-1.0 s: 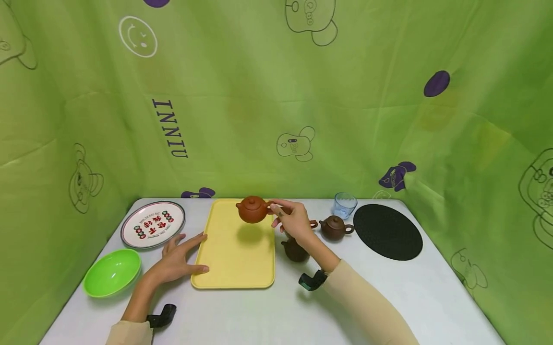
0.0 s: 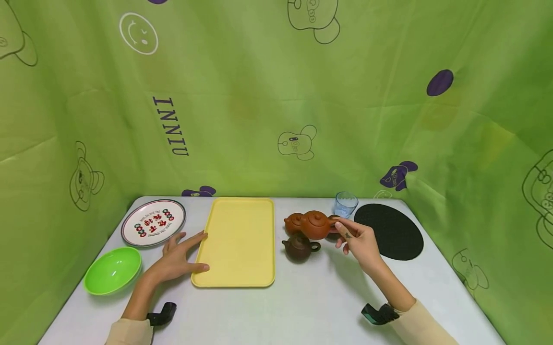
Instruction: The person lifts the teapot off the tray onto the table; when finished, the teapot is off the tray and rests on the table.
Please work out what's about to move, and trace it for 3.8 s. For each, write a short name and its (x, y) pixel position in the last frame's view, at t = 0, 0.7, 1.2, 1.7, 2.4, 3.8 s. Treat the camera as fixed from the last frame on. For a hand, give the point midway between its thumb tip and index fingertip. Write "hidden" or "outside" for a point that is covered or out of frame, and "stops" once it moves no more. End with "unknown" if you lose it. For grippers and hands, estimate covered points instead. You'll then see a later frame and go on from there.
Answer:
reddish-brown clay teapot: (315, 225) (336, 238) (339, 247) (339, 251) stops
right hand: (335, 222) (356, 236) (359, 243) (358, 250) stops

